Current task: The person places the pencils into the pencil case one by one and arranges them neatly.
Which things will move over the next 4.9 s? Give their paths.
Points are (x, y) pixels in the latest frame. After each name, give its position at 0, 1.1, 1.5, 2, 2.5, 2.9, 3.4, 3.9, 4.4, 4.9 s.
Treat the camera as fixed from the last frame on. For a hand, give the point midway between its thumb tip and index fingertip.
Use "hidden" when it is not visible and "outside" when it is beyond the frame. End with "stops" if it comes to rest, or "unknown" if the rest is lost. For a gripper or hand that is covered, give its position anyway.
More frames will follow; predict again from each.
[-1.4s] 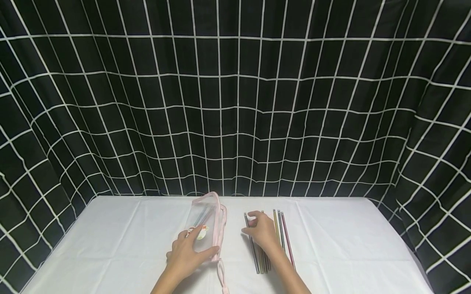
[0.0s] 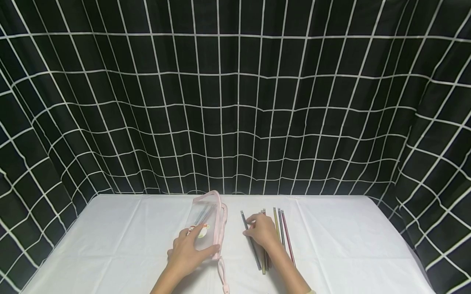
blue-gray pencil: (251, 240) (251, 239) (251, 234) (249, 232) (247, 231) (245, 231) (240, 228) (234, 226) (227, 223) (222, 221)
right hand: (255, 218) (258, 215) (258, 213) (257, 210) (256, 210) (254, 209) (250, 207) (245, 205) (239, 203) (236, 203)

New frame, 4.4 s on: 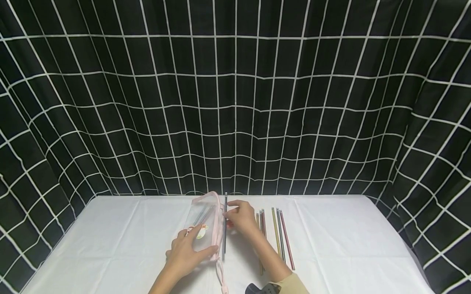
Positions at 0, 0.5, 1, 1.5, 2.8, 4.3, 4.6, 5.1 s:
blue-gray pencil: (225, 224) (221, 222) (218, 224) (214, 227) hidden hidden hidden hidden
right hand: (238, 203) (235, 203) (233, 207) (231, 209) (230, 209) (251, 207) (256, 207) (262, 208)

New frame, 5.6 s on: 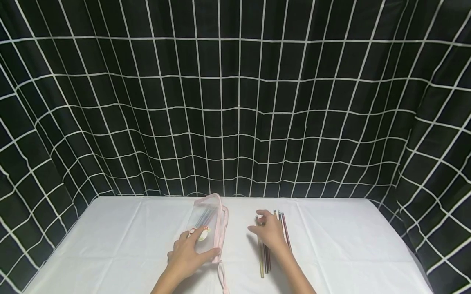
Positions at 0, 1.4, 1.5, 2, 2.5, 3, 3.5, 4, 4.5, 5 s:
yellow pencil: (260, 247) (253, 248) (253, 248) (252, 247) (252, 246) (252, 246) (252, 245) (249, 242) (247, 239) (244, 236)
right hand: (262, 212) (256, 223) (256, 223) (256, 224) (257, 223) (258, 223) (257, 222) (257, 219) (255, 217) (253, 214)

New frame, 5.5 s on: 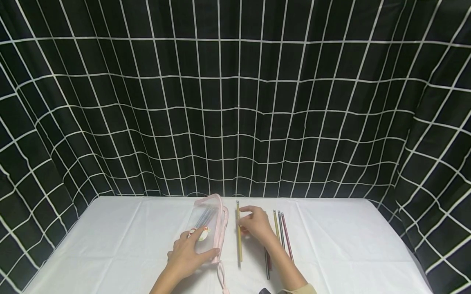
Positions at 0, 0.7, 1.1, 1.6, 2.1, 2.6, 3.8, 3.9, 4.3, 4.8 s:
yellow pencil: (239, 231) (230, 229) (227, 227) (222, 226) (219, 228) (215, 230) hidden hidden hidden hidden
right hand: (249, 210) (241, 208) (239, 207) (236, 206) (234, 207) (231, 209) (233, 212) (233, 212) (238, 213) (246, 213)

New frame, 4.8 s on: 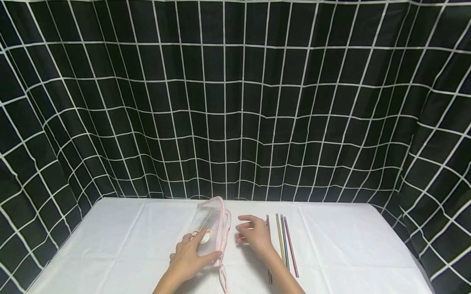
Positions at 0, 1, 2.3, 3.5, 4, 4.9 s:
dark gray pencil: (268, 252) (268, 252) (266, 252) (258, 253) stops
right hand: (248, 216) (265, 212) (268, 219) (262, 227) (264, 226) (265, 224)

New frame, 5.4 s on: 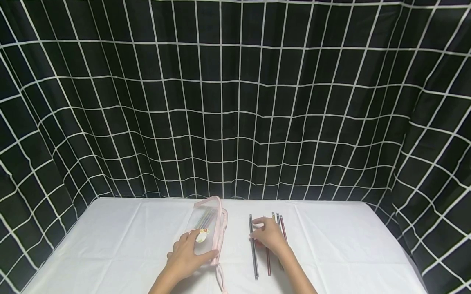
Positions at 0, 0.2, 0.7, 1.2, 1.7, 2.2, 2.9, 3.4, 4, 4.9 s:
dark gray pencil: (254, 246) (253, 245) (251, 240) (245, 236) (239, 231) (233, 228) (224, 227) (219, 228) (215, 230) hidden
right hand: (261, 220) (262, 219) (259, 215) (254, 211) (249, 209) (244, 207) (238, 205) (234, 205) (231, 208) (234, 210)

